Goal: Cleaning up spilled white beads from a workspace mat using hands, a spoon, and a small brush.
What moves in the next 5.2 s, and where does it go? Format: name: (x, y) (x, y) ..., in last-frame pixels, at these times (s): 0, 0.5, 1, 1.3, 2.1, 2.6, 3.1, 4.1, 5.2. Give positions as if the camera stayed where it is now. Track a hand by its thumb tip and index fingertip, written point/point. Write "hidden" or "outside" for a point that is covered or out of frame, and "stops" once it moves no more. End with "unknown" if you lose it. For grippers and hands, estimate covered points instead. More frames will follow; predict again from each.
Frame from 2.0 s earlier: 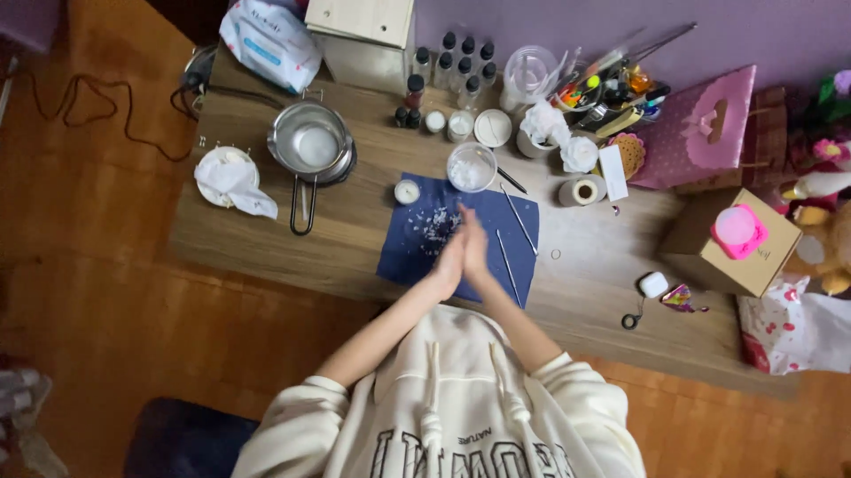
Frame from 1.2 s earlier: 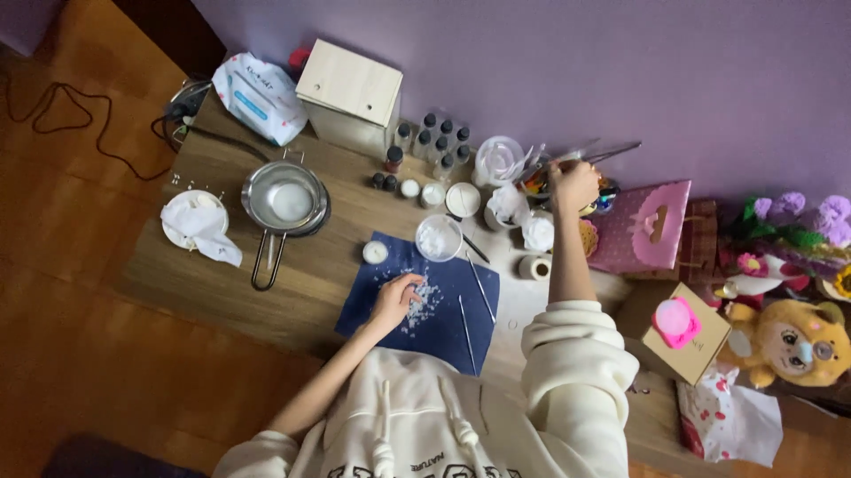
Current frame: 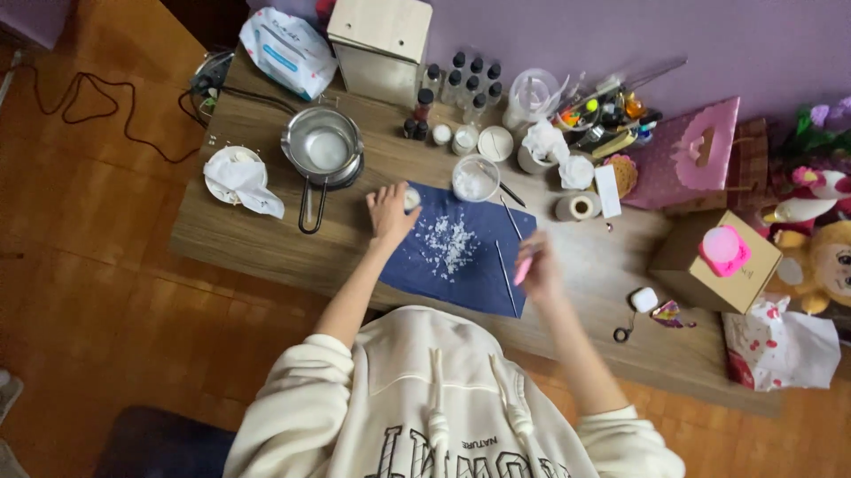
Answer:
small pink-handled brush: (524, 267) (507, 254) (492, 234) (471, 245) (478, 248) (495, 267) (480, 278) (434, 281) (422, 252)
small white candle in glass jar: (408, 199) (378, 197) stops
pile of small white beads: (449, 244) (449, 244) (449, 244) (437, 247) (436, 244) (437, 242) (437, 242) (437, 242) (437, 231)
left hand: (418, 210)/(406, 187) (393, 208)/(375, 179) (396, 259)/(388, 250) (405, 263)/(398, 245) (409, 271)/(399, 250) (408, 273)/(399, 253) (407, 275)/(399, 256) (405, 272)/(398, 255) (389, 261)/(398, 243)
right hand: (539, 233)/(530, 243) (506, 263)/(511, 256) (491, 237)/(491, 234) (474, 244)/(472, 240) (479, 249)/(479, 250) (492, 261)/(489, 263) (480, 270)/(486, 279) (434, 282)/(432, 277) (423, 248)/(420, 253)

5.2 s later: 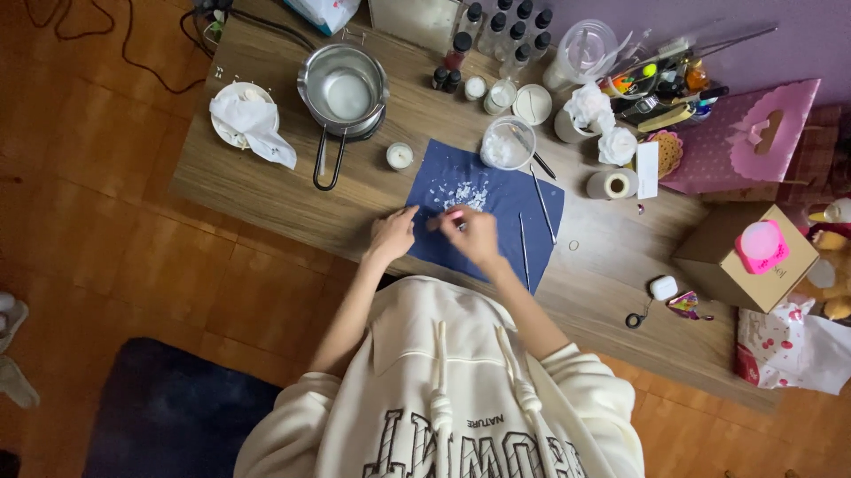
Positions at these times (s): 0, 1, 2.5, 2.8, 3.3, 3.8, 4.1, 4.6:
small pink-handled brush: (447, 219) (450, 214) (440, 178) (454, 191) (459, 194) (461, 188) (452, 197) (448, 198)
pile of small white beads: (464, 198) (465, 198) (462, 226) (466, 221) (472, 214) (478, 206) stops
left hand: (408, 224)/(418, 206) (421, 206)/(425, 176) (402, 250)/(402, 206) (403, 255)/(401, 201) (404, 255)/(401, 199) (429, 216)/(422, 203) (444, 205)/(451, 209) (453, 207)/(455, 214)
right hand: (448, 215)/(444, 220) (446, 217)/(446, 211) (437, 185)/(440, 178) (449, 195)/(455, 194) (456, 200)/(462, 198) (457, 201)/(460, 199) (479, 236)/(475, 217) (637, 186)/(643, 189)

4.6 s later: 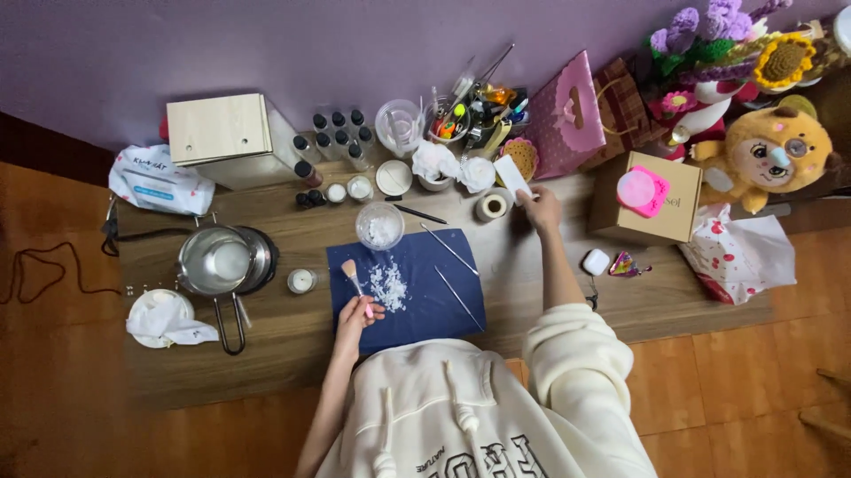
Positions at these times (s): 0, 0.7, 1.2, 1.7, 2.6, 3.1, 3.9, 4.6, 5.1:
small pink-handled brush: (359, 289) (366, 294) (368, 298) (365, 298) (375, 303) (380, 312) (408, 262) (351, 262) (337, 272)
flat white rectangular card: (512, 178) (553, 190) (529, 201) stops
left hand: (366, 296)/(373, 299) (371, 300)/(380, 303) (373, 304)/(382, 306) (370, 306)/(379, 308) (381, 312)/(390, 313) (396, 325)/(399, 322) (374, 339)/(361, 322) (372, 336)/(361, 323) (367, 335)/(357, 325)
right hand: (520, 188)/(529, 186) (561, 202)/(561, 207) (536, 173)/(539, 170) (524, 155)/(531, 148) (414, 255)/(431, 262) (383, 338)/(376, 318) (409, 267)/(408, 259) (360, 270)/(353, 264) (339, 278)/(348, 273)

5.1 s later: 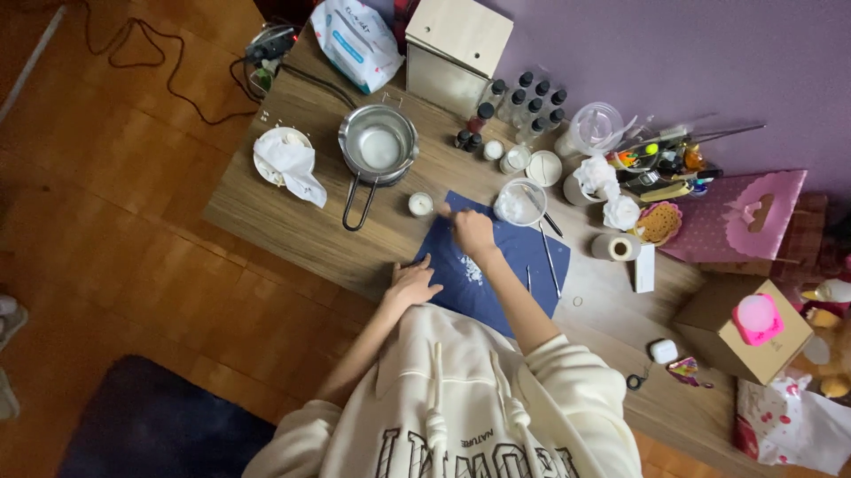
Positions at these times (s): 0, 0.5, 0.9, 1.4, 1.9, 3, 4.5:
small pink-handled brush: (452, 218) (470, 237) (476, 245) (475, 248) (491, 254) (528, 278) hidden
left hand: (441, 287)/(431, 273) (442, 286)/(432, 271) (442, 285)/(433, 271) (444, 286)/(434, 271) (442, 285)/(433, 270) (443, 287)/(433, 271) (486, 282)/(488, 262)
right hand: (452, 225)/(459, 225) (470, 237)/(476, 235) (476, 249)/(487, 245) (474, 255)/(477, 256) (494, 259)/(494, 256) (527, 281)/(529, 278) (618, 264)/(618, 258)

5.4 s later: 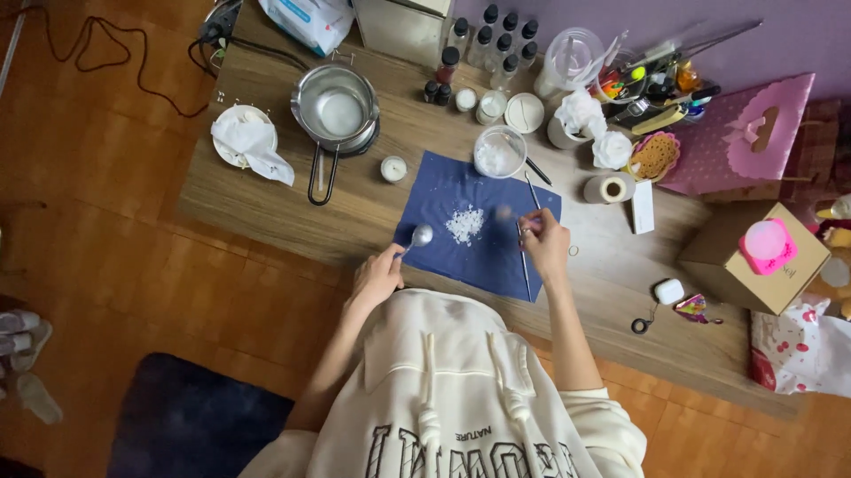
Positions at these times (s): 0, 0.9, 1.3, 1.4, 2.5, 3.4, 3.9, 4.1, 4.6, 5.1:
small pink-handled brush: (523, 222) (480, 232) (506, 210) (493, 214) (500, 222) (475, 212) (472, 225) (487, 212) (537, 159) (520, 168)
metal spoon: (412, 244) (439, 240) (440, 239) (437, 238) (437, 244) (427, 244) (435, 237) (444, 223) (476, 163) (477, 159)
left hand: (400, 259)/(404, 253) (428, 250)/(435, 244) (426, 250)/(433, 246) (420, 251)/(428, 245) (420, 254)/(429, 250) (411, 253)/(419, 249) (418, 248)/(428, 245) (424, 235)/(436, 230) (460, 174)/(468, 169) (459, 178)/(466, 164)
right hand: (522, 222)/(526, 219) (481, 231)/(480, 231) (506, 214)/(508, 211) (489, 217)/(492, 214) (504, 226)/(504, 223) (470, 210)/(474, 206) (470, 226)/(472, 223) (490, 214)/(489, 209) (541, 164)/(543, 154) (522, 186)/(525, 171)

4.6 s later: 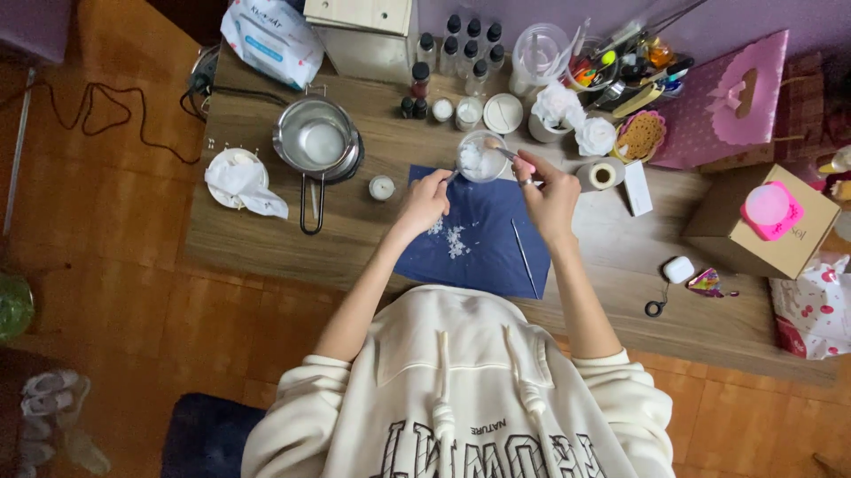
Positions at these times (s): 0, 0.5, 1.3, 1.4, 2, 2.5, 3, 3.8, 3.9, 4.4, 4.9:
small pink-handled brush: (513, 158) (501, 169) (485, 174) (494, 174) (508, 183) (471, 207) (450, 224) (491, 242) (494, 259) (465, 255) (454, 257)
metal spoon: (457, 170) (458, 166) (458, 167) (459, 167) (436, 175) (410, 234) (416, 243) (420, 249) stops
left hand: (443, 183)/(451, 176) (443, 187)/(449, 172) (442, 195)/(448, 173) (443, 195)/(448, 173) (417, 201)/(426, 188) (397, 252)/(402, 244) (400, 260)/(407, 253) (402, 267)/(410, 259) (398, 266)/(406, 258) stops
right hand: (518, 163)/(518, 153) (505, 186)/(506, 171) (494, 193)/(492, 175) (498, 192)/(496, 174) (514, 202)/(513, 187) (471, 217)/(469, 205) (457, 238)/(450, 223) (492, 254)/(495, 244) (494, 263)/(501, 257) (464, 255)/(474, 258) (449, 254)/(459, 255)

